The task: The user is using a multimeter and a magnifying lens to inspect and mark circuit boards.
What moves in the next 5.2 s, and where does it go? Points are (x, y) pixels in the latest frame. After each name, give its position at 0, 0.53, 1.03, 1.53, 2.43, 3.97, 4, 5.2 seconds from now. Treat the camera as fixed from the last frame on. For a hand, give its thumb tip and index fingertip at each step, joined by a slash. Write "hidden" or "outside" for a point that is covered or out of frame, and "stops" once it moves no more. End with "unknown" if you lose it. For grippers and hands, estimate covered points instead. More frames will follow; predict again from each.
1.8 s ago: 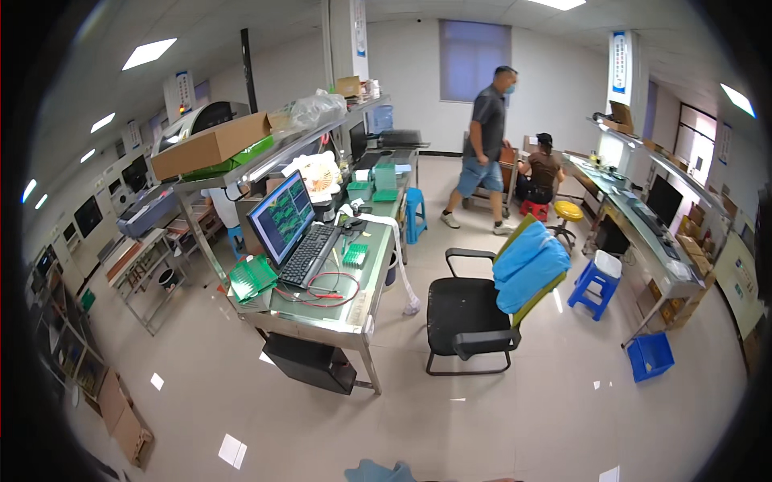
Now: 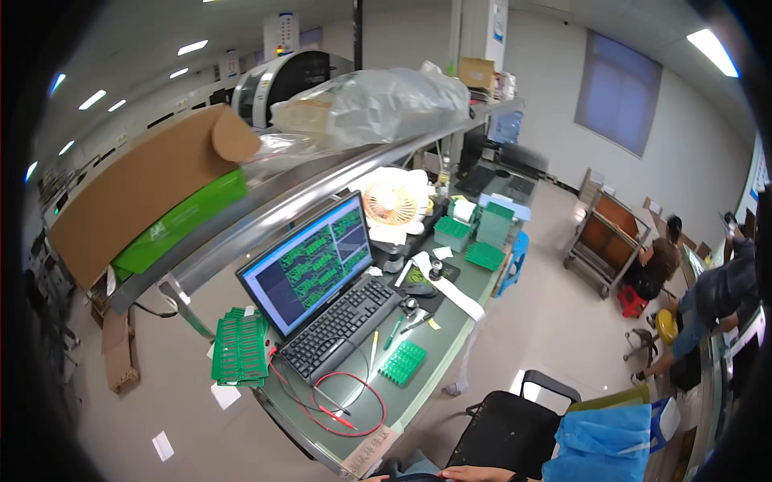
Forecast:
red multimeter probe: (341, 422) (341, 422) (341, 422) (341, 422) (341, 422) (312, 440) (315, 443) (364, 370)
gray multimeter probe: (332, 402) (332, 402) (332, 402) (332, 402) (332, 402) (316, 429) (318, 432) (356, 360)
white-handled craft knife: (374, 348) (374, 348) (374, 348) (374, 348) (374, 348) (370, 351) (368, 351) (426, 354)
right hand: (448, 476)/(440, 479) (460, 411)/(453, 416) (503, 339)/(502, 343) (468, 334)/(468, 338) (487, 345)/(485, 348) (374, 337)/(368, 336) (372, 337)/(367, 336) (418, 363)/(417, 349)

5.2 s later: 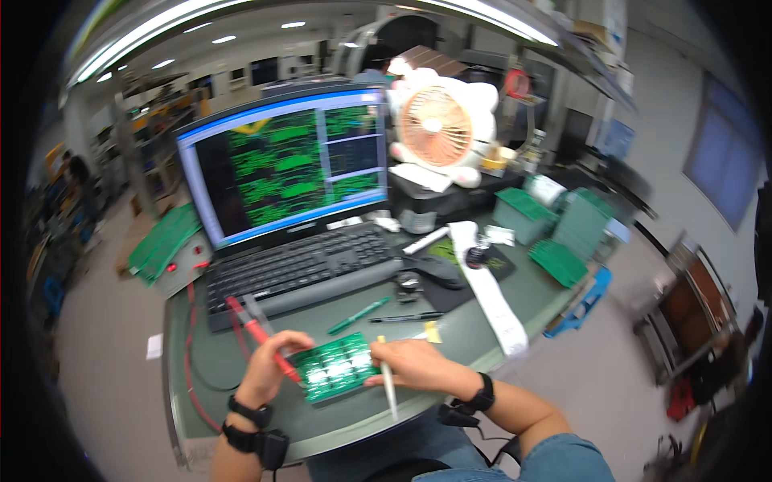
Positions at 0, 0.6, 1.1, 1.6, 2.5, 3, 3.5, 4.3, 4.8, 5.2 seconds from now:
red multimeter probe: (268, 346) (222, 345) (220, 343) (227, 338) (269, 338) (295, 351) (277, 353) (281, 353) (317, 352) (320, 351)
gray multimeter probe: (264, 323) (218, 331) (217, 331) (222, 330) (257, 325) (283, 335) (268, 338) (267, 337) (303, 335) (307, 335)
white-handled craft knife: (387, 377) (536, 366) (526, 381) (548, 371) (419, 286) (419, 294) (367, 311) (370, 313) (386, 249) (387, 237)
long white paper strip: (489, 295) (485, 305) (486, 309) (489, 300) (475, 278) stops
left hand: (284, 336)/(308, 346) (228, 318)/(247, 327) (224, 318)/(246, 325) (241, 317)/(249, 317) (289, 326)/(287, 326) (319, 346)/(314, 339) (316, 354)/(309, 345) (316, 352)/(312, 347) (336, 356)/(333, 354) (337, 355)/(335, 354)
right hand: (369, 384)/(382, 362) (538, 340)/(540, 342) (515, 362)/(520, 361) (531, 337)/(527, 342) (380, 261)/(381, 264) (375, 268)/(373, 274) (351, 280)/(353, 287) (347, 285)/(347, 289) (363, 235)/(367, 237) (368, 226)/(371, 229)

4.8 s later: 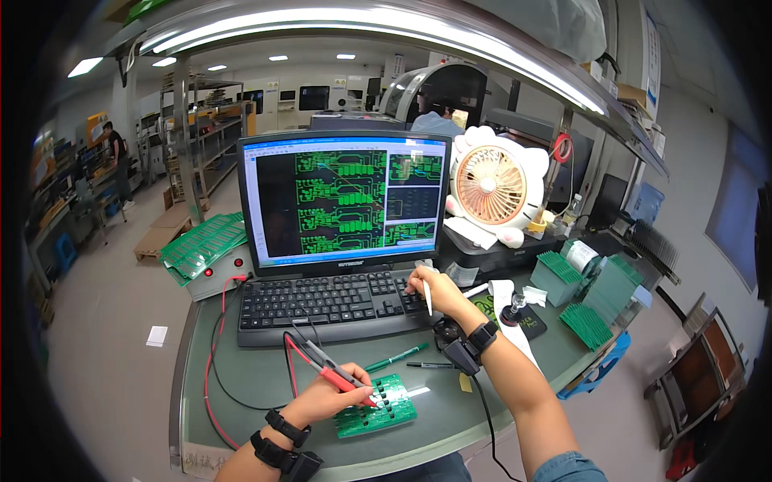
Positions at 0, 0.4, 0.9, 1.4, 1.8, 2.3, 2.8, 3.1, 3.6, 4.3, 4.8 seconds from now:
red multimeter probe: (344, 384) (346, 383) (345, 383) (350, 380) (357, 375) (357, 375) (357, 374) (359, 376) (360, 376) (359, 374) (352, 377)
gray multimeter probe: (334, 365) (337, 366) (336, 364) (342, 361) (349, 353) (348, 353) (348, 352) (349, 352) (350, 353) (350, 352) (341, 354)
white-handled craft knife: (427, 295) (428, 284) (434, 283) (433, 305) (440, 304) (436, 306) (436, 306) (437, 307) (437, 308) (436, 311) (425, 315)
left hand: (372, 392)/(368, 389) (373, 390)/(370, 389) (373, 390)/(370, 389) (377, 389)/(375, 387) (384, 383)/(380, 383) (384, 383)/(380, 382) (384, 383)/(380, 383) (384, 383)/(380, 383) (385, 385)/(383, 382) (385, 383)/(382, 382) (379, 387)/(377, 386)
right hand: (412, 279)/(414, 282) (415, 271)/(417, 274) (427, 272)/(432, 273) (417, 287)/(419, 285) (430, 288)/(430, 280) (428, 294)/(427, 279) (427, 296)/(427, 279) unknown

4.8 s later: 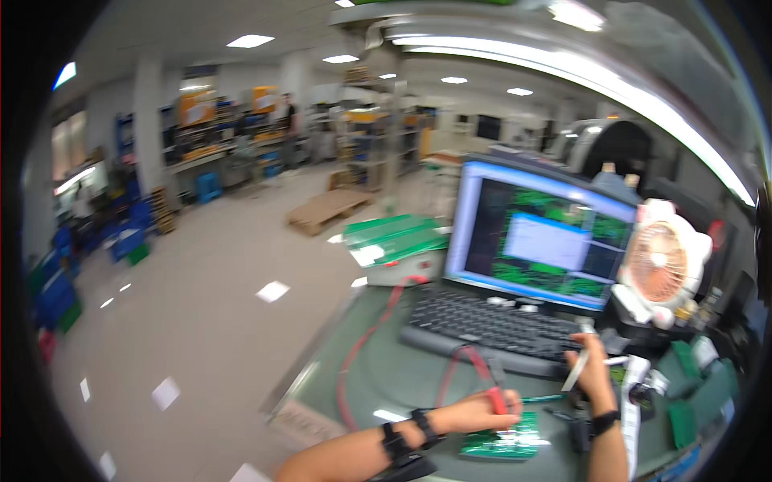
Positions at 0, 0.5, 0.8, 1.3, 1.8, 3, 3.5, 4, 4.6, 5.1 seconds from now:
red multimeter probe: (498, 402) (500, 405) (494, 405) (496, 407) (498, 403) (486, 411) (480, 409) (487, 412) stops
gray multimeter probe: (499, 378) (503, 384) (496, 385) (498, 385) (500, 380) (486, 392) (478, 389) (487, 394) stops
white-handled craft knife: (575, 370) (581, 374) (575, 370) (575, 374) (578, 371) (572, 376) (594, 356) (537, 342) (585, 347) (583, 350)
right hand: (571, 357)/(578, 339) (575, 359)/(583, 342) (570, 357)/(579, 338) (571, 360)/(579, 341) (573, 358)/(581, 339) (567, 361)/(577, 343) (592, 332)/(586, 335) (538, 324)/(537, 323) (585, 330)/(586, 332) (579, 334)/(585, 328)

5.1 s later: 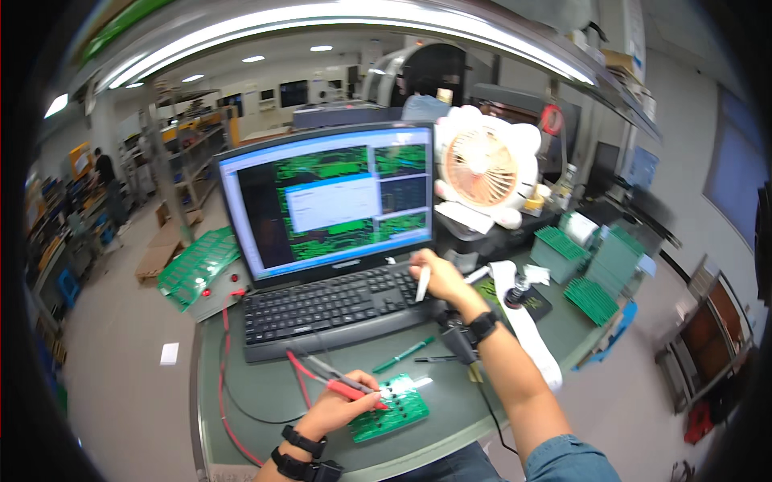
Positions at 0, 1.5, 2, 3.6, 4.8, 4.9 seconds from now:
red multimeter probe: (350, 393) (344, 392) (353, 391) (272, 358) (313, 378) (320, 384)
gray multimeter probe: (339, 376) (332, 377) (340, 374) (253, 354) (303, 359) (312, 362)
white-handled craft knife: (422, 283) (440, 275) (431, 301) (385, 420) (418, 400) (409, 396)
small stack of green circuit boards: (387, 407) (387, 407) (387, 407) (369, 411) stops
left hand: (378, 397)/(374, 393) (372, 395)/(369, 392) (379, 394)/(376, 391) (272, 340)/(283, 340) (324, 364)/(337, 376) (342, 375)/(352, 389)
right hand: (409, 271)/(413, 263) (427, 254)/(427, 252) (412, 283)/(415, 284) (375, 438)/(348, 391) (382, 404)/(374, 379) (371, 396)/(364, 375)

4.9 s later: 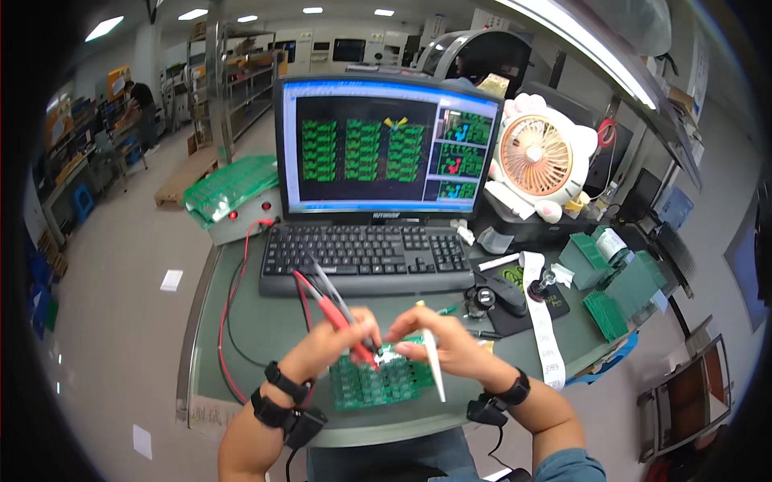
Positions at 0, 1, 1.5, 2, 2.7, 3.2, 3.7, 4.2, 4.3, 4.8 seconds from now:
red multimeter probe: (344, 329) (343, 323) (344, 339) (347, 344) (348, 344) stops
gray multimeter probe: (341, 304) (442, 319) (442, 338) (441, 345) (438, 347) (438, 347) (438, 346) (437, 343) (434, 332) (355, 311)
white-handled craft knife: (433, 361) (476, 328) (452, 357) (447, 361) (447, 365) (446, 367) (446, 366) (443, 367) (436, 357) (445, 370)
left hand: (371, 323)/(374, 341) (373, 334)/(361, 326) (376, 347)/(362, 335) (377, 352)/(361, 338) (379, 351)/(360, 338) (376, 355)/(361, 341) (375, 357)/(362, 342) (377, 357)/(364, 342) (380, 355)/(379, 334) (378, 356)/(371, 343)
right hand: (396, 352)/(392, 329) (430, 318)/(436, 321) (413, 347)/(426, 344) (408, 355)/(423, 348) (408, 356)/(421, 349) (407, 355)/(420, 350) (406, 354)/(421, 349) (404, 352)/(420, 349) (399, 344)/(413, 337) (410, 369)/(401, 354)

